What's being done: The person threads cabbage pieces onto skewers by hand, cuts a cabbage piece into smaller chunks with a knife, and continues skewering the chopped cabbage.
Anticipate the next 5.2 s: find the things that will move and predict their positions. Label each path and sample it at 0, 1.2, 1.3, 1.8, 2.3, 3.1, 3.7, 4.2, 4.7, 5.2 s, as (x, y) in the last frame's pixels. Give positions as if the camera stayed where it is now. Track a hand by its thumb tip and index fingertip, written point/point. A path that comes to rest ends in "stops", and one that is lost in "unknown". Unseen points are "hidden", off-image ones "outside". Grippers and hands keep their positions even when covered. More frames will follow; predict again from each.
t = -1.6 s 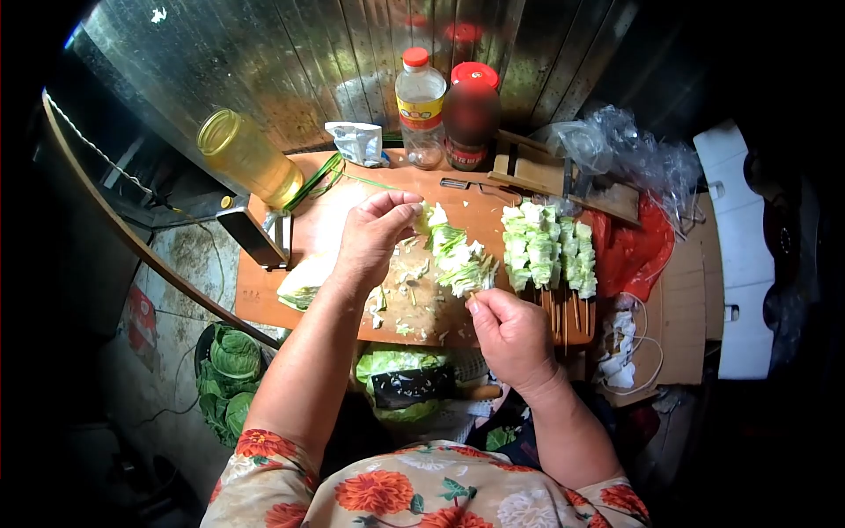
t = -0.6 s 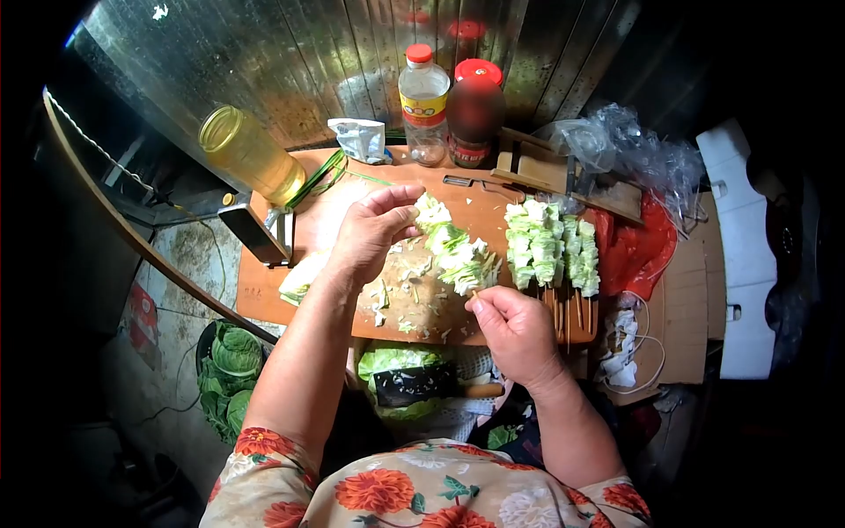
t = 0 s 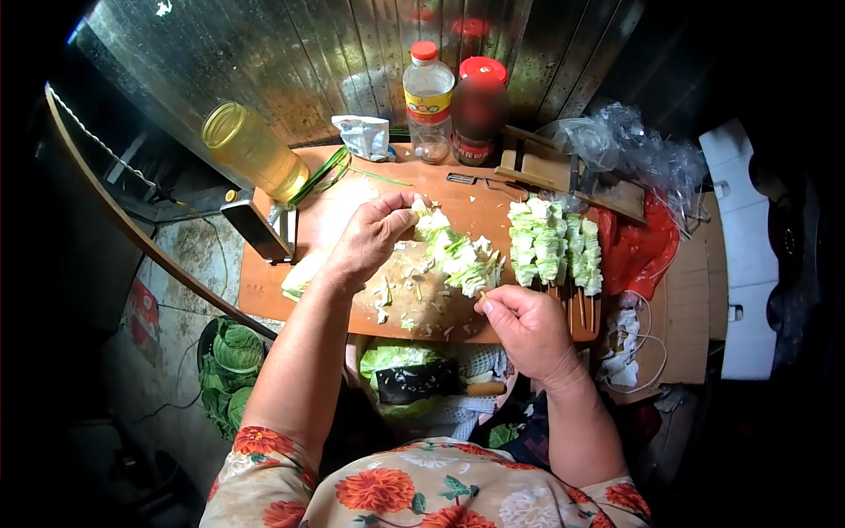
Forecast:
wooden skewer of cabbage pieces: (459, 257) (457, 256) (459, 257) (460, 261) (508, 233) (545, 227) (507, 235) (469, 256) (484, 260) (483, 265)
large cabbage wedge: (302, 279) (302, 279) (302, 279) (302, 279) (302, 279) (302, 279) (302, 279) (314, 273) (355, 287) (359, 294)
small cabbage leaf bit: (420, 207) (410, 189) (417, 194) (425, 202) (427, 205) hidden hidden hidden hidden hidden
left hand: (413, 212)/(426, 209) (406, 193)/(406, 179) (403, 196)/(409, 185) (414, 207)/(427, 209) (416, 215)/(410, 199) (506, 314)/(515, 298) (421, 308)/(424, 284) (346, 275)/(342, 255) (335, 290)/(330, 297) (350, 272)/(340, 276)
right hand: (487, 304)/(484, 305) (478, 308)/(478, 307) (481, 307)/(481, 307) (479, 310)/(480, 310) (524, 285)/(522, 291) (568, 289)/(556, 288) (532, 303)/(526, 308) (491, 294)/(490, 300) (497, 308)/(501, 302) (502, 318)/(508, 311)

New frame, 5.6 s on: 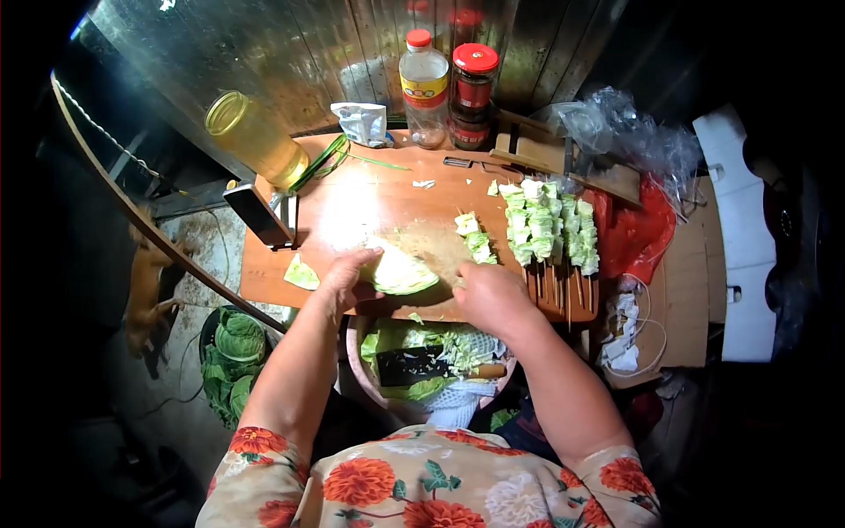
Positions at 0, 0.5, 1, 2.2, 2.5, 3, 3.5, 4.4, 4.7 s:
cleaver with wooden handle: (421, 364) (421, 364) (421, 364) (421, 364) (422, 361) (425, 359) (417, 365) (445, 276) (429, 275)
large cabbage wedge: (399, 271) (420, 272) (421, 272) (341, 229) stops
pale cabbage heart piece: hidden hidden hidden (419, 300) (419, 300) (419, 300) (417, 294) (418, 268) (414, 266)
left hand: (380, 250)/(380, 256) (416, 279)/(404, 264) (411, 276)/(409, 270) (319, 254)/(301, 242) (345, 283)/(343, 262) (371, 278)/(373, 260) (411, 296)/(405, 272) (413, 263)/(398, 260) (415, 261)/(398, 259)
right hand: (461, 293)/(464, 278) (438, 285)/(434, 258) (431, 287)/(434, 256) (446, 361)/(447, 354) (479, 376)/(480, 372) (478, 370)/(478, 367) (471, 385)/(470, 366) (460, 343)/(472, 333) (443, 340)/(458, 328)

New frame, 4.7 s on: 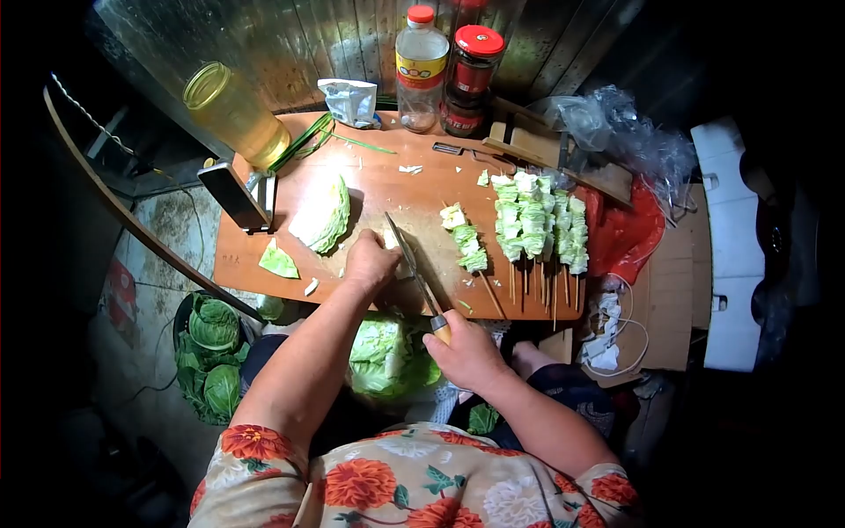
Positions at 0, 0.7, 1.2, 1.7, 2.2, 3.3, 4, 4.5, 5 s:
wooden skewer of cabbage pieces: (467, 243) (467, 243) (467, 243) (467, 243) (467, 243) (467, 243) (467, 243) (466, 239) (437, 237)
cleaver with wooden handle: (413, 267) (432, 255) (416, 267) (421, 252) (411, 253) (395, 266) (347, 275) (363, 287) (363, 287)
small pale cabbage chunk: hidden hidden hidden hidden (420, 230) (420, 230) (423, 225) (432, 216) (383, 189)
left hand: (398, 251)/(380, 247) (398, 255)/(385, 245) (399, 252)/(395, 246) (397, 252)/(393, 245) (388, 261)/(379, 259) (416, 373)/(421, 362) (417, 232)/(408, 225) (432, 227)/(420, 215) (389, 198)/(383, 183)
right hand: (427, 337)/(442, 324) (426, 319)/(437, 316) (442, 339)/(456, 326) (461, 308)/(465, 304) (452, 314)/(459, 308) (435, 317)/(443, 309) (395, 334)/(398, 320) (481, 289)/(494, 284) (459, 291)/(461, 295)

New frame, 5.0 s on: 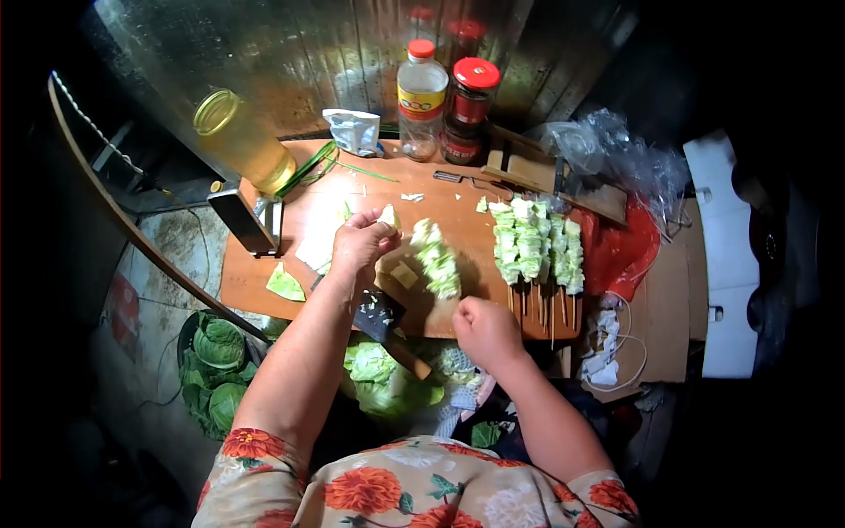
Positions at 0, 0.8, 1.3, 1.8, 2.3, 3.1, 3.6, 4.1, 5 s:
wooden skewer of cabbage pieces: (438, 263) (416, 281) (423, 284) (424, 259) (359, 228) (314, 210) (436, 268) (442, 270) (407, 246)
cleaver with wooden handle: (368, 308) (368, 308) (368, 308) (368, 308) (368, 308) (402, 314) (399, 262) (398, 265) (401, 255)
small pale cabbage chunk: (387, 218) (391, 226) (409, 243) (416, 219) (332, 186) (266, 186) hidden hidden hidden
left hand: (393, 226)/(387, 211) (386, 230)/(387, 219) (400, 246)/(405, 237) (383, 233)/(384, 195) (344, 217)/(341, 200) (293, 202)/(280, 183) (424, 257)/(414, 245) (434, 269)/(425, 255) (380, 243)/(372, 213)
right hand: (460, 314)/(462, 317) (438, 337)/(442, 338) (439, 342)/(442, 344) (434, 327)/(435, 326) (406, 334)/(416, 328) (473, 394)/(466, 370) (448, 333)/(465, 320) (452, 329)/(469, 320) (440, 327)/(460, 323)

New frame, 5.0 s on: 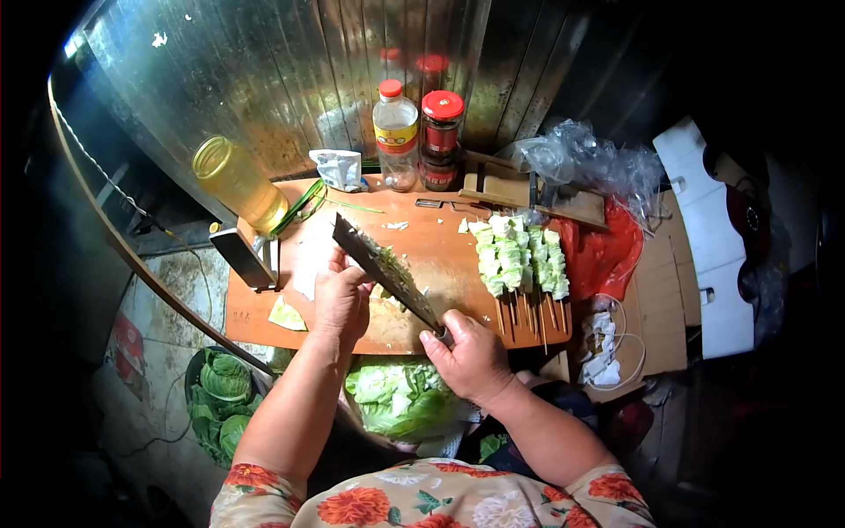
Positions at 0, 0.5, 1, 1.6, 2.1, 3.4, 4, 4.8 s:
wooden skewer of cabbage pieces: (393, 268) (381, 264) (383, 269) (369, 271) (391, 267) (374, 263) (359, 261) (383, 266)
cleaver with wooden handle: (387, 275) (370, 284) (376, 288) (392, 277) (386, 280) (376, 292) (390, 293) (374, 293)
left hand: (368, 266)/(359, 240) (376, 262)/(370, 259) (375, 265)/(372, 263) (350, 267)/(343, 240) (372, 261)/(356, 240) (358, 250)/(355, 243) (344, 255)/(335, 241) (371, 262)/(375, 254)

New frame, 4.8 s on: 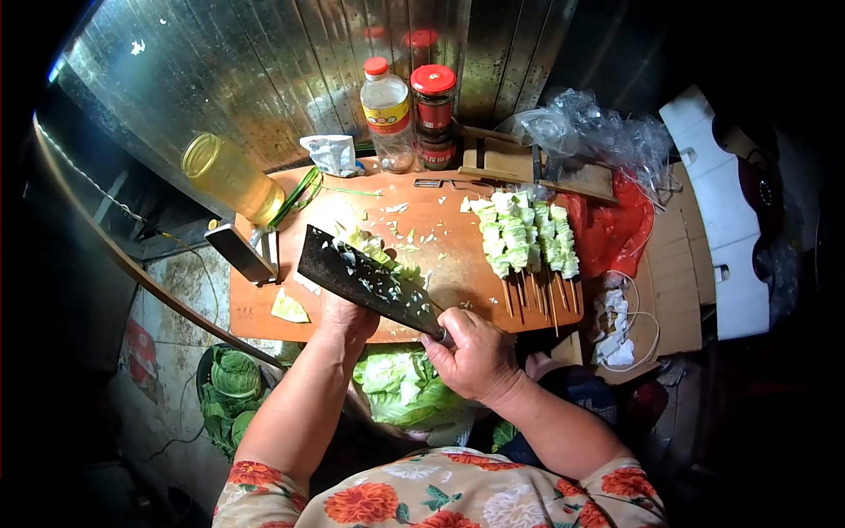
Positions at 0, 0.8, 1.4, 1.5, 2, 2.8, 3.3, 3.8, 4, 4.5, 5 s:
wooden skewer of cabbage pieces: (378, 252) (382, 263) (365, 260) (365, 259) (335, 247) (371, 263) (371, 267) (384, 273) (392, 275) (560, 228) (555, 238)
cleaver with wooden handle: (368, 281) (368, 284) (399, 279) (400, 278) (418, 281) (395, 278) (418, 261) (449, 263) (456, 265) stops
left hand: (364, 249)/(370, 240) (360, 253)/(364, 250) (345, 263)/(330, 231) (345, 263)/(330, 232) (322, 260)/(299, 219) (355, 273)/(345, 234) (347, 267)/(347, 234) (369, 269)/(371, 243) (378, 268)/(379, 239) (418, 265)/(418, 243) (417, 267)/(419, 246)
right hand: (429, 337)/(445, 328) (433, 339)/(448, 329) (441, 337)/(457, 331) (440, 336)/(457, 330) (452, 332)/(469, 328) (436, 338)/(454, 335) (445, 330)/(460, 327) (466, 317)/(467, 300) (443, 328)/(446, 321) (569, 275)/(571, 276) (570, 282)/(573, 289)

